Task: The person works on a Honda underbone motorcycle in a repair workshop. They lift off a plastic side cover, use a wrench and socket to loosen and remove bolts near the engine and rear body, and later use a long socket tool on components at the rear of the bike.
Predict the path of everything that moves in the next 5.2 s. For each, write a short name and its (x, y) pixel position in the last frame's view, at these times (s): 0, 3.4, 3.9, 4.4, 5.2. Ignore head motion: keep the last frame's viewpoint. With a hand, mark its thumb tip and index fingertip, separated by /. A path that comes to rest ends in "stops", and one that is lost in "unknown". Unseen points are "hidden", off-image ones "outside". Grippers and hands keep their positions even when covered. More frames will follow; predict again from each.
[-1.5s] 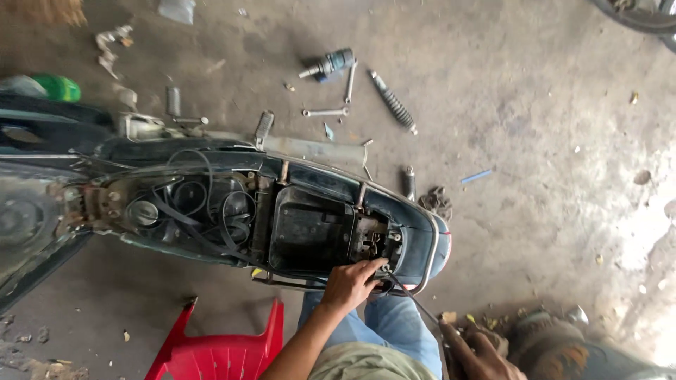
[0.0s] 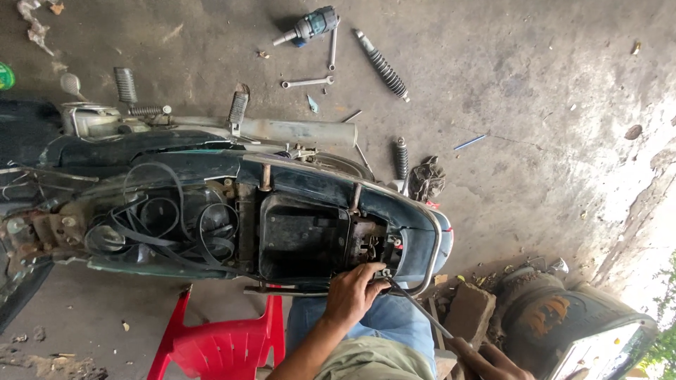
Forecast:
right hand: (467, 364)/(455, 339) (479, 364)/(467, 348) (470, 364)/(465, 338) (460, 357)/(465, 332) (454, 338)/(460, 326)

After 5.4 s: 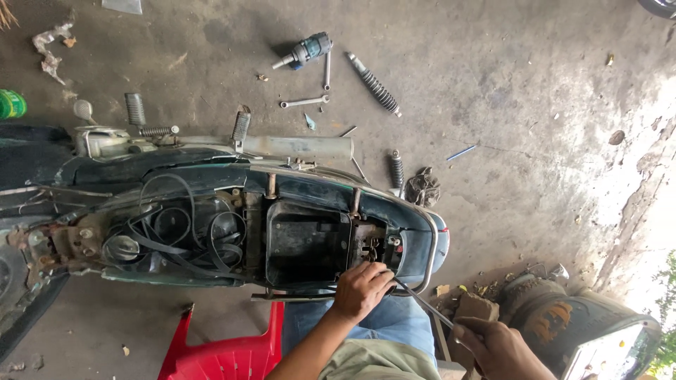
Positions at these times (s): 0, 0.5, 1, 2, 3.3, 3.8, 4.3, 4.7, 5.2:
long metal socket tool with dark handle: (433, 310) (434, 308) (430, 305) (432, 307) (459, 305) (407, 246) (419, 232) (424, 237) hidden
left hand: (396, 286)/(390, 272) (392, 281)/(392, 273) (389, 281)/(395, 271) (383, 286)/(396, 268) (386, 281)/(387, 261) (385, 253)/(376, 244) (388, 240)/(384, 231) (387, 239)/(385, 232) (392, 243)/(390, 236)
right hand: (453, 327)/(457, 329) (457, 338)/(461, 321) (456, 323)/(457, 307) (448, 334)/(447, 323) (457, 298)/(459, 294) (397, 246)/(396, 227) (413, 239)/(412, 221) (422, 237)/(419, 222) (432, 235)/(430, 225)

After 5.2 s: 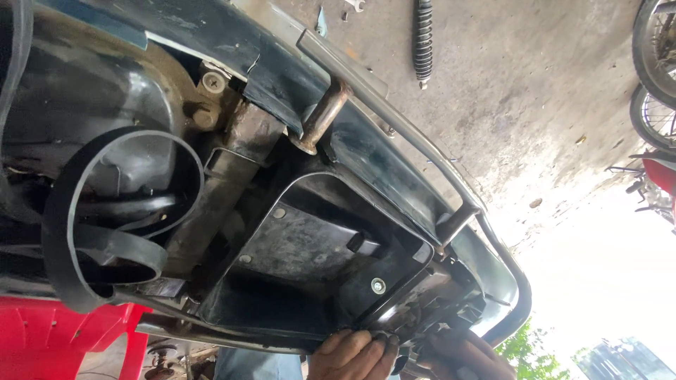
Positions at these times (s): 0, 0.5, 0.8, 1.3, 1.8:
left hand: (391, 358)/(390, 345) (395, 355)/(395, 344) (396, 355)/(394, 342) (389, 354)/(394, 338) (396, 375)/(406, 355)
right hand: (432, 353)/(434, 338) (426, 346)/(434, 331) (417, 340)/(423, 332) (408, 342)/(418, 328) (398, 360)/(412, 341)

